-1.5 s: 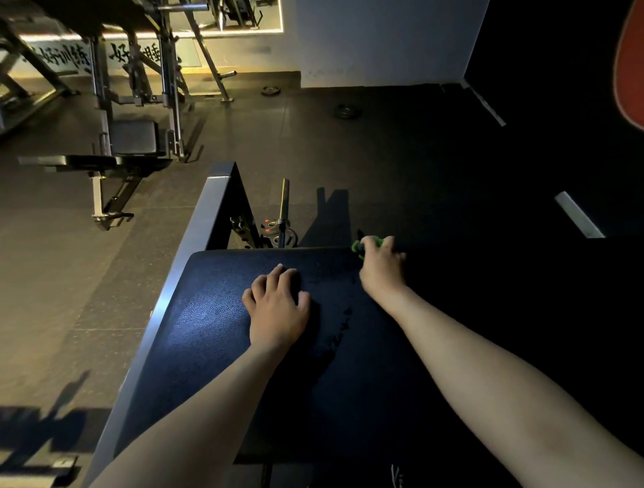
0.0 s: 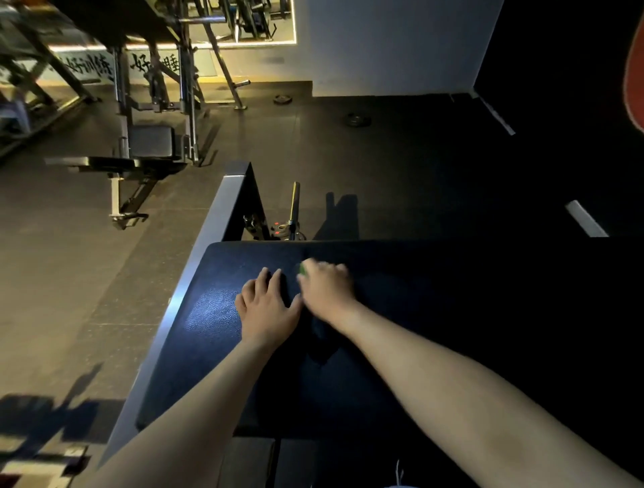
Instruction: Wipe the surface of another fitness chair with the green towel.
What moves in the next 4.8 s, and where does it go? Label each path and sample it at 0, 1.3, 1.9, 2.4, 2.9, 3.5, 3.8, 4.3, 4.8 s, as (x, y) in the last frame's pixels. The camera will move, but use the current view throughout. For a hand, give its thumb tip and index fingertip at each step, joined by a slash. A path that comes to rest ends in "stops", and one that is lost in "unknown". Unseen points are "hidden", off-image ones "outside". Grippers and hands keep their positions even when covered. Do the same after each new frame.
green towel: (306, 271) (309, 267) (333, 265) (303, 250) (333, 241) (322, 315) (368, 267) (354, 289) (367, 300)
left hand: (296, 295)/(277, 270) (297, 294)/(281, 268) (299, 299)/(285, 273) (301, 297)/(276, 271) (294, 302)/(268, 286) (349, 352)/(289, 337) (349, 350)/(285, 339) (352, 369)/(292, 350) (346, 369)/(290, 351)
right hand: (303, 271)/(308, 270) (300, 277)/(293, 259) (320, 272)/(317, 255) (311, 255)/(294, 247) (340, 251)/(323, 242) (337, 318)/(313, 316) (381, 283)/(360, 275) (363, 310)/(340, 296) (375, 298)/(369, 290)

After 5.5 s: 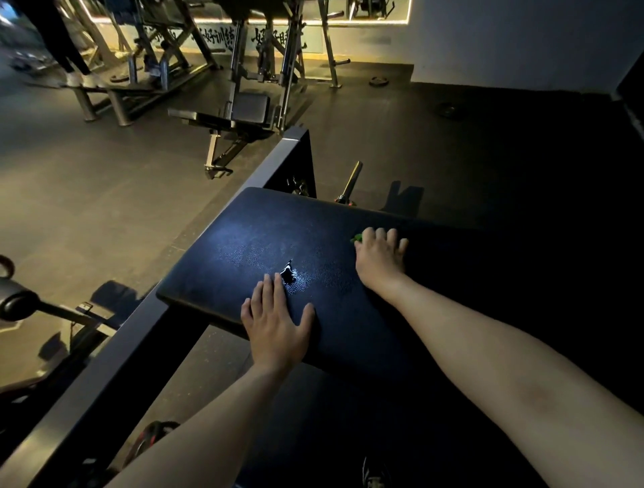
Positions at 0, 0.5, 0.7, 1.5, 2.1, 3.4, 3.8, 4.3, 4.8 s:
green towel: (359, 239) (311, 295) (306, 306) (309, 334) (332, 247) (261, 320) (308, 252) (234, 274) (281, 217)
left hand: (307, 304)/(275, 277) (306, 315)/(269, 277) (302, 324)/(261, 293) (300, 337)/(263, 300) (271, 309)/(226, 292) (245, 322)/(227, 297) (242, 296)/(208, 283) stops
right hand: (360, 241)/(368, 237) (310, 298)/(320, 290) (306, 306)/(315, 302) (309, 339)/(318, 335) (332, 254)/(332, 240) (259, 324)/(256, 308) (318, 266)/(312, 240) (241, 281)/(234, 268) (288, 219)/(285, 209)

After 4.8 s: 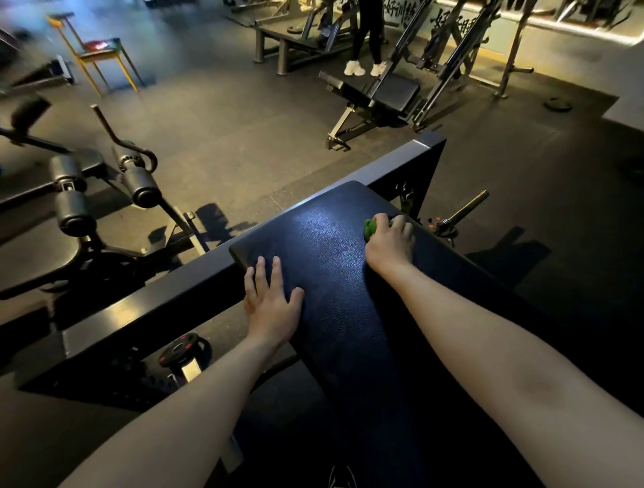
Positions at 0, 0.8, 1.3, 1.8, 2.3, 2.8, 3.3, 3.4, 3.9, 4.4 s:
green towel: (371, 228) (337, 255) (249, 297) (256, 245) (279, 291) (242, 254) (252, 286) (230, 265) (266, 304) (237, 271)
left hand: (296, 286)/(273, 258) (277, 301)/(265, 267) (243, 301)/(252, 281) (253, 252)/(258, 236) (287, 312)/(292, 303) (248, 251)/(245, 253) (260, 286)/(256, 281) (237, 261)/(233, 264) (272, 299)/(267, 297) (239, 266)/(244, 274)
right hand: (378, 234)/(379, 222) (340, 260)/(346, 250) (246, 301)/(252, 286) (291, 310)/(300, 295) (295, 305)/(300, 294) (299, 308)/(300, 295) (288, 310)/(295, 299) (287, 310)/(295, 297) stops

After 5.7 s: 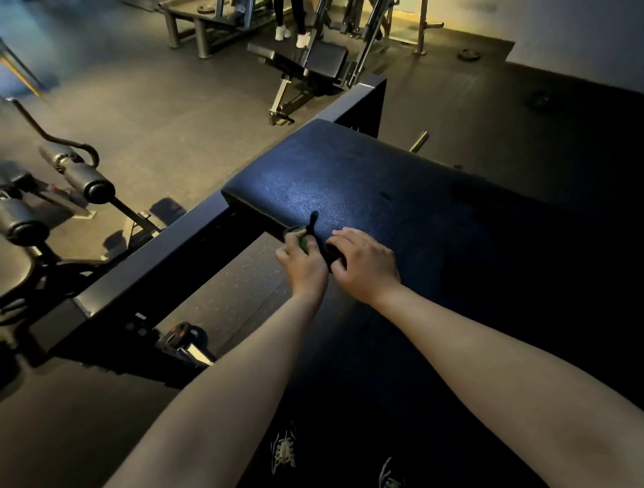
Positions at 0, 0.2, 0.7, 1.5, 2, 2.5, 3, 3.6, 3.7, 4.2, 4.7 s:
green towel: (304, 240) (325, 256) (298, 212) (320, 262) (373, 291) (371, 243) (384, 251) (398, 240) (419, 225) (376, 244) (432, 194)
left hand: (308, 240)/(304, 238) (336, 261)/(335, 255) (314, 222)/(312, 214) (327, 259)/(316, 258) (382, 298)/(377, 290) (388, 257)/(388, 249) (391, 276)/(356, 232) (406, 284)/(344, 240) (407, 281)/(346, 240) (412, 278)/(353, 237) (396, 238)/(362, 206)
right hand: (338, 262)/(329, 245) (358, 269)/(351, 257) (360, 266)/(352, 259) (395, 283)/(387, 274) (409, 281)/(397, 272) (430, 265)/(421, 246) (383, 269)/(373, 246) (418, 241)/(406, 235) (437, 227)/(421, 222) (398, 267)/(374, 255) (430, 208)/(415, 195)

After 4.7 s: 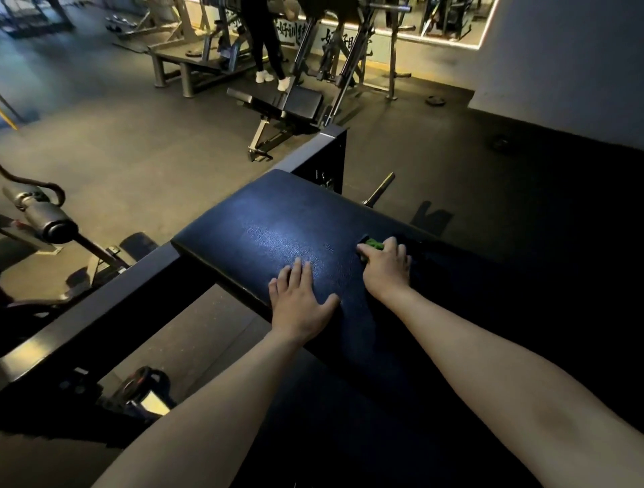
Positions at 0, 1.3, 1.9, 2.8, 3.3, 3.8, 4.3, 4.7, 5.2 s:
green towel: (371, 247) (368, 217) (332, 198) (372, 211) (438, 231) (436, 227) (412, 224) (422, 222) (447, 203)
left hand: (335, 291)/(304, 259) (362, 250)/(345, 229) (365, 250)/(342, 232) (363, 251)/(348, 231) (397, 272)/(382, 248) (400, 273)/(381, 247) (399, 258)/(378, 238) (396, 258)/(378, 235) (391, 266)/(374, 238)
right hand: (370, 260)/(357, 246) (374, 226)/(360, 216) (331, 212)/(322, 204) (369, 225)/(364, 216) (437, 242)/(430, 235) (438, 240)/(426, 226) (414, 233)/(402, 221) (419, 232)/(414, 225) (430, 225)/(431, 214)

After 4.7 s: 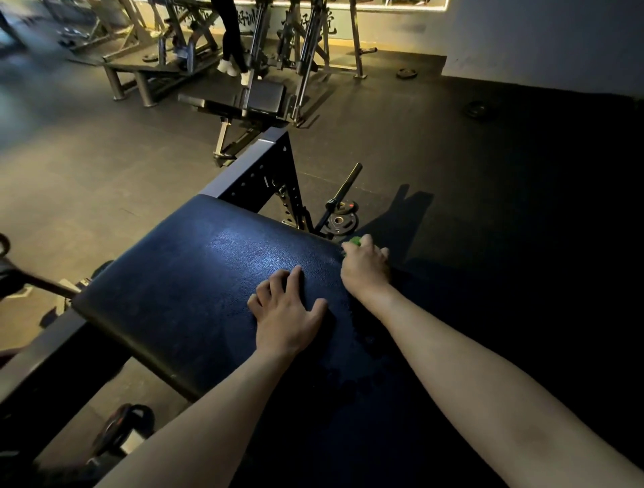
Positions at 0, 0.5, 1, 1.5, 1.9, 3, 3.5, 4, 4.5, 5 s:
green towel: (354, 244) (377, 220) (323, 268) (341, 270) (325, 289) (381, 263) (327, 297) (348, 266) (312, 289) (246, 320)
left hand: (319, 297)/(300, 268) (312, 308)/(295, 274) (306, 316)/(294, 282) (306, 316)/(296, 282) (306, 316)/(296, 283) (307, 317)/(297, 283) (307, 316)/(298, 283) (294, 326)/(279, 288) (262, 338)/(240, 308) (249, 366)/(238, 323)
right hand: (350, 256)/(347, 246) (359, 249)/(364, 233) (321, 285)/(319, 266) (349, 291)/(332, 263) (320, 297)/(322, 273) (367, 272)/(377, 261) (322, 315)/(313, 297) (336, 280)/(338, 267) (318, 293)/(310, 273) (238, 335)/(237, 314)

